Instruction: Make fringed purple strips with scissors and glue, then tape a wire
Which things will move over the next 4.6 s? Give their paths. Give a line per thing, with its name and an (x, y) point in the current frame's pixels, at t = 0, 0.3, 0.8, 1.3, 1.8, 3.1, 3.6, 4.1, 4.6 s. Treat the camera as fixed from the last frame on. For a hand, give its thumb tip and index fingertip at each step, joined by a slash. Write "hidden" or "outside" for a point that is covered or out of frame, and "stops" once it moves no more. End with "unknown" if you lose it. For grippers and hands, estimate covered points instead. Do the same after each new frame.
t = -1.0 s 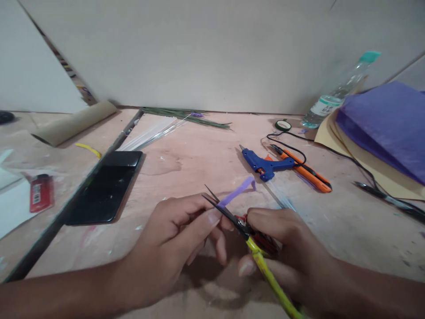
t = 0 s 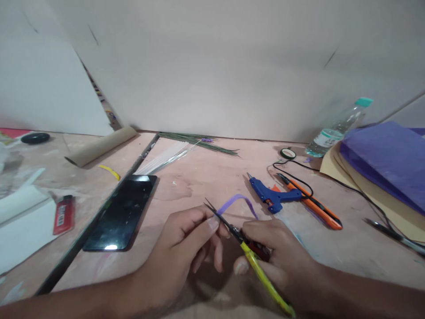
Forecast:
scissors with yellow and red handles: (243, 245) (237, 236) (247, 231) (270, 226) (266, 246) (264, 253) (264, 254) (264, 255) (261, 252)
narrow purple strip: (234, 198) (230, 195) (220, 186) (227, 217) (228, 234) (223, 245) stops
left hand: (224, 217)/(224, 240) (220, 211)/(222, 233) (208, 200)/(210, 222) (216, 223)/(237, 220) (230, 236)/(232, 248) (272, 277)/(238, 273) (250, 251)/(228, 277) (256, 266)/(234, 276) (242, 258)/(244, 269)
right hand: (232, 274)/(251, 268) (230, 260)/(242, 259) (230, 259)/(266, 253) (263, 241)/(271, 221) (259, 265)/(273, 249) (263, 247)/(283, 258) (266, 259)/(287, 259) (263, 264)/(278, 258) (264, 252)/(283, 257)

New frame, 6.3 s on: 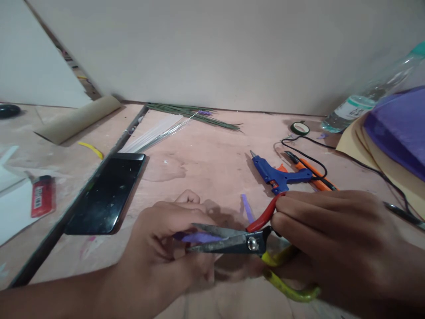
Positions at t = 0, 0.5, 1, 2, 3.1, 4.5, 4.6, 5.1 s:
scissors with yellow and red handles: (259, 243) (286, 184) (278, 194) (262, 213) (250, 230) (255, 230) (257, 229) (250, 217)
narrow purple strip: (207, 238) (233, 203) (215, 169) (225, 191) (229, 192) (212, 163) (211, 163) (199, 157)
left hand: (253, 276)/(212, 288) (219, 213)/(221, 244) (208, 191)/(204, 224) (219, 210)/(216, 235) (210, 207)/(209, 235) (197, 185)/(197, 205) (194, 185)/(194, 205) (182, 184)/(188, 207)
right hand: (274, 231)/(295, 254) (268, 192)/(318, 203) unknown

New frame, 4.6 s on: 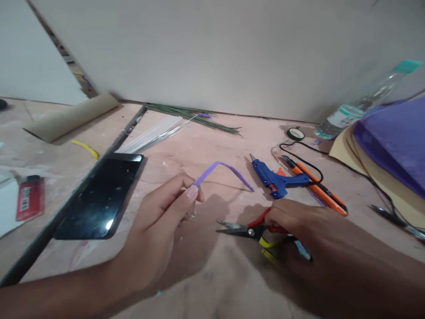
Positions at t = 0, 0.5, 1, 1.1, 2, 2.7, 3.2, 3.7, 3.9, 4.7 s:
scissors with yellow and red handles: (257, 232) (253, 220) (236, 231) (238, 229) (251, 233) (243, 240) (243, 242) (245, 238) (247, 234) (247, 235)
narrow purple strip: (214, 166) (204, 159) (220, 184) (222, 187) (234, 189) (237, 195) (236, 195) (230, 189) (234, 188) (233, 186)
left hand: (197, 187)/(197, 208) (186, 186)/(192, 210) (206, 207)/(213, 233) (207, 207)/(213, 235) (219, 217)/(231, 250) (217, 214)/(208, 268) (216, 215)/(209, 265) (215, 213)/(206, 255) (216, 211)/(229, 238) (213, 212)/(217, 247)
right hand: (299, 248)/(270, 241) (239, 242)/(250, 237) (216, 261)/(230, 244) (218, 262)/(230, 242) (251, 252)/(254, 272) (226, 278)/(241, 261) (228, 274)/(246, 261) (233, 271)/(253, 263) (246, 262)/(257, 269) (240, 271)/(250, 261)

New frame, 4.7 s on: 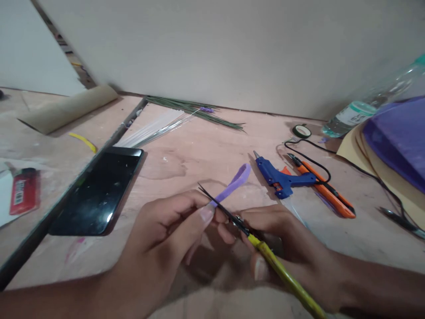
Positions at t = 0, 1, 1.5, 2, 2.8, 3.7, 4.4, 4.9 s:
left hand: (215, 211)/(219, 248) (216, 212)/(227, 249) (219, 211)/(223, 248) (217, 214)/(231, 250) (219, 212)/(232, 243) (216, 212)/(224, 252) (215, 212)/(225, 243) (217, 210)/(227, 245)
right hand: (245, 280)/(253, 265) (234, 281)/(252, 270) (227, 270)/(245, 259) (226, 285)/(241, 265) (225, 282)/(240, 263) (229, 280)/(238, 253) (227, 278)/(250, 259) (225, 279)/(261, 261)

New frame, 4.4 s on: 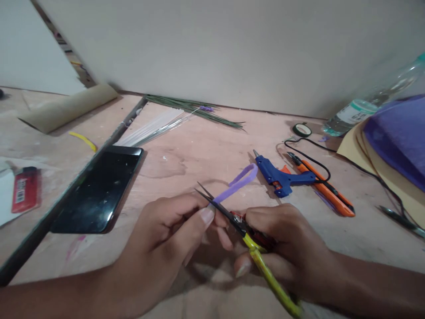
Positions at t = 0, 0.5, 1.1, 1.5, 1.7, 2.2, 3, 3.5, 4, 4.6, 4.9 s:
narrow purple strip: (239, 184) (237, 181) (239, 184) (237, 181) (233, 176) (239, 186) (240, 181) (242, 188) stops
left hand: (214, 211)/(224, 241) (216, 208)/(225, 242) (217, 210)/(227, 248) (217, 206)/(226, 234) (211, 202)/(222, 235) (216, 209)/(226, 242) (217, 209)/(225, 237) (222, 214)/(230, 251) (223, 214)/(233, 244) (218, 212)/(228, 245) (224, 215)/(231, 249)
right hand: (225, 275)/(248, 257) (223, 276)/(260, 259) (226, 282)/(233, 259) (223, 265)/(246, 256) (222, 265)/(241, 252) (223, 262)/(235, 249) (226, 263)/(238, 251) (242, 272)/(253, 278) (237, 274)/(251, 279) (224, 285)/(236, 260) (223, 285)/(229, 266)

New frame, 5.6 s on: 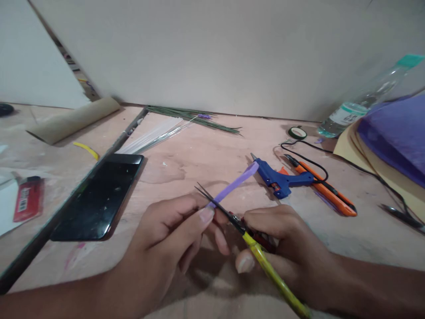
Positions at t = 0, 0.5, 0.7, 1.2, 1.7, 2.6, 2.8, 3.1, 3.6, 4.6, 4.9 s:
scissors with yellow and red handles: (246, 235) (249, 248) (247, 248) (245, 247) (247, 242) stops
narrow purple strip: (238, 182) (243, 187) (244, 189) (243, 186) (242, 182) (244, 183) (243, 183) (244, 180) stops
left hand: (219, 210)/(223, 243) (216, 215)/(228, 240) (216, 217)/(228, 253) (219, 219)/(226, 256) (217, 215)/(223, 248) (219, 215)/(224, 252) (220, 213)/(220, 249) (220, 211)/(222, 244) (219, 215)/(224, 251) (216, 209)/(222, 247) (220, 214)/(228, 252)
right hand: (224, 269)/(244, 264) (234, 299)/(239, 279) (228, 290)/(229, 275) (239, 294)/(231, 274) (225, 279)/(242, 269) (227, 290)/(233, 276) (227, 295)/(232, 275) (225, 281)/(245, 269) (224, 283)/(261, 268) (225, 272)/(239, 267) (224, 276)/(231, 265)

